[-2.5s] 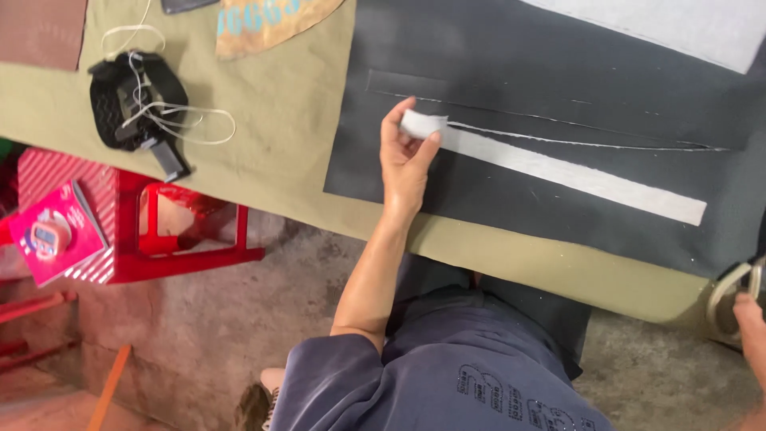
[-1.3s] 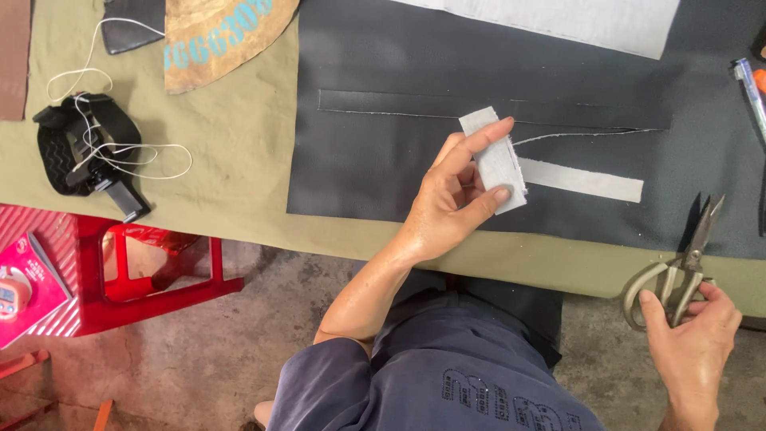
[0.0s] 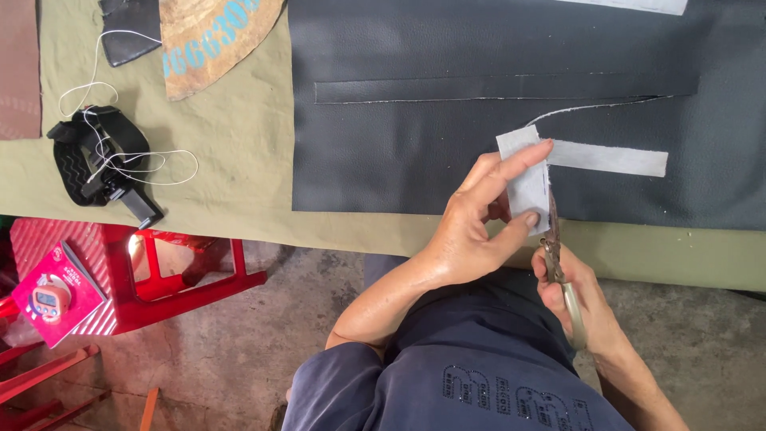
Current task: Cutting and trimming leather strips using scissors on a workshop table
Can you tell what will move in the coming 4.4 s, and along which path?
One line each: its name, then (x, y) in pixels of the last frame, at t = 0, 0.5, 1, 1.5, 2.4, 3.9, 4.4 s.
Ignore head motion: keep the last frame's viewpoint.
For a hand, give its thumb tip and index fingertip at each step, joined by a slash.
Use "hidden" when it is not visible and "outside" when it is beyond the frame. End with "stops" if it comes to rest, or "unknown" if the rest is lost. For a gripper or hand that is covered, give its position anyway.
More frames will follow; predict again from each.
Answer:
leather strip with white backing: (529, 182) (531, 186) (533, 185) (536, 190) (541, 189) (546, 188) (550, 193)
left hand: (530, 217)/(542, 146) (531, 218)/(545, 147) (535, 217)/(539, 143) (537, 221)/(543, 147) (544, 215)/(549, 149) (554, 211)/(551, 145) (554, 218)/(555, 151)

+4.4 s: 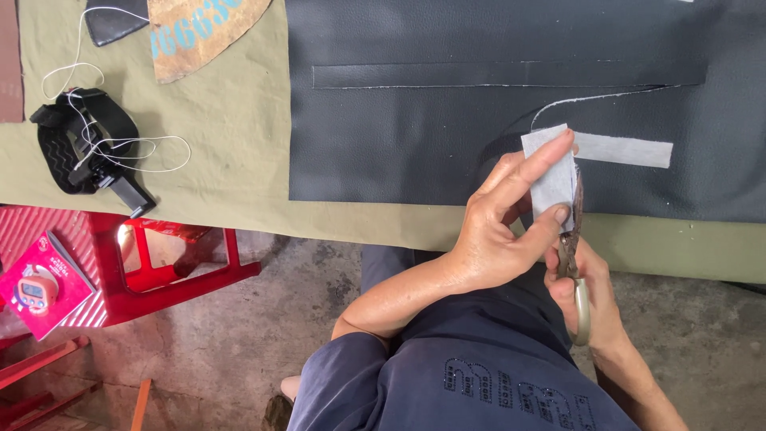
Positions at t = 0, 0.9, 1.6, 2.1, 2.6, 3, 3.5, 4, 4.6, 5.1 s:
left hand: (557, 209)/(561, 141) (561, 211)/(567, 143) (563, 214)/(571, 147) (558, 210)/(570, 141) (556, 205)/(564, 136) (566, 203)/(573, 149) (566, 201)/(571, 149) (568, 202)/(572, 151) stops
right hand: (566, 284)/(554, 274) (569, 278)/(558, 278) (571, 276)/(559, 274) (568, 278)/(559, 268) (554, 280)/(547, 256) (580, 315)/(553, 275) (580, 315)/(555, 272) (573, 285)/(561, 278) (574, 279)/(561, 271) (573, 283)/(555, 268)

